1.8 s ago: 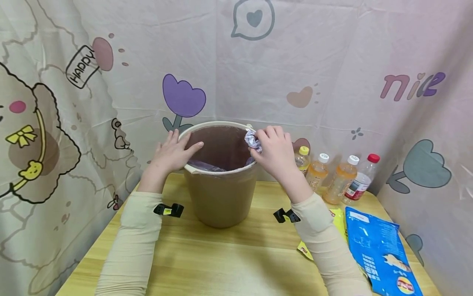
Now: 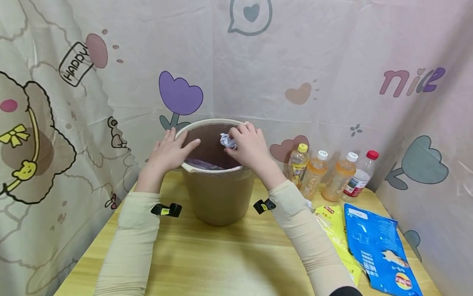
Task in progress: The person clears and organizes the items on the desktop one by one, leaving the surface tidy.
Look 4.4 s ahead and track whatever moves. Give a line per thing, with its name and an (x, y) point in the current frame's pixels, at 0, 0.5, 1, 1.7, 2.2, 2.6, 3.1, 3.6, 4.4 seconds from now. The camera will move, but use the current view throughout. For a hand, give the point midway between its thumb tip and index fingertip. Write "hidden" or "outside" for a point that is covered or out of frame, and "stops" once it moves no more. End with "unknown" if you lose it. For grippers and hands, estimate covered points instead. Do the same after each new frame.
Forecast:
right hand: (223, 144) (223, 141) (231, 138) (248, 150) (269, 164) (282, 172) (300, 181) (305, 192) (301, 204)

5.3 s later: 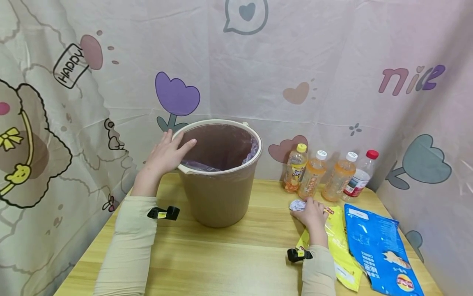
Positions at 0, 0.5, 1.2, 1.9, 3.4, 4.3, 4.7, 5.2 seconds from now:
crumpled white paper ball: (297, 206) (298, 203) (297, 193) (289, 184) (276, 155) (253, 140) (242, 140) (232, 139)
right hand: (295, 208) (295, 203) (293, 192) (284, 183) (273, 154) (250, 137) (238, 137) (227, 137)

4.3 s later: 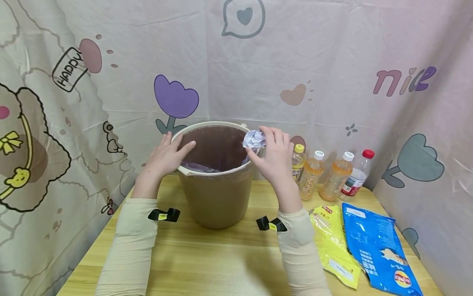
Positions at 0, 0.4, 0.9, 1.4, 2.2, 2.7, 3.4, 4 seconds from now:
crumpled white paper ball: (254, 140) (242, 140) (231, 139) (227, 139) hidden hidden hidden hidden
right hand: (249, 138) (237, 138) (227, 138) (221, 138) (221, 138) (234, 139) (260, 151) (286, 169)

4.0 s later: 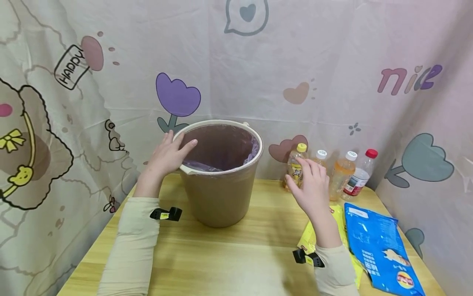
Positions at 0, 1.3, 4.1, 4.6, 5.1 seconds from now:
blue chip bag: (378, 247) (378, 247) hidden hidden (378, 232)
right hand: (289, 168) (340, 235) unknown

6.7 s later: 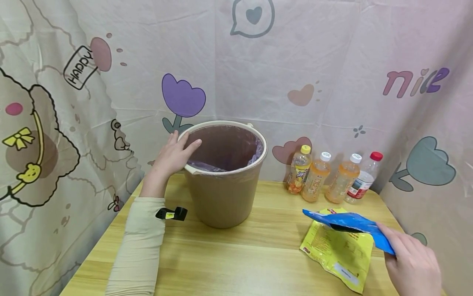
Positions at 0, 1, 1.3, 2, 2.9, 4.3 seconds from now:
blue chip bag: (350, 224) (333, 203) (334, 199) (333, 175) (316, 140) (245, 157)
right hand: (386, 237) (364, 206) (362, 196) (364, 169) (353, 125) (268, 148)

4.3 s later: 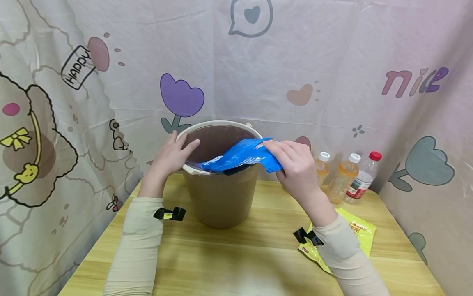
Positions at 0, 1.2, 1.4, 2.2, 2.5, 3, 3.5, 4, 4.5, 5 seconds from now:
blue chip bag: (242, 157) (230, 162) (234, 164) hidden hidden hidden hidden hidden hidden hidden
right hand: (266, 148) (248, 158) (244, 162) (252, 171) (260, 179) (276, 198) (289, 211) (302, 226) (309, 239) (313, 253)

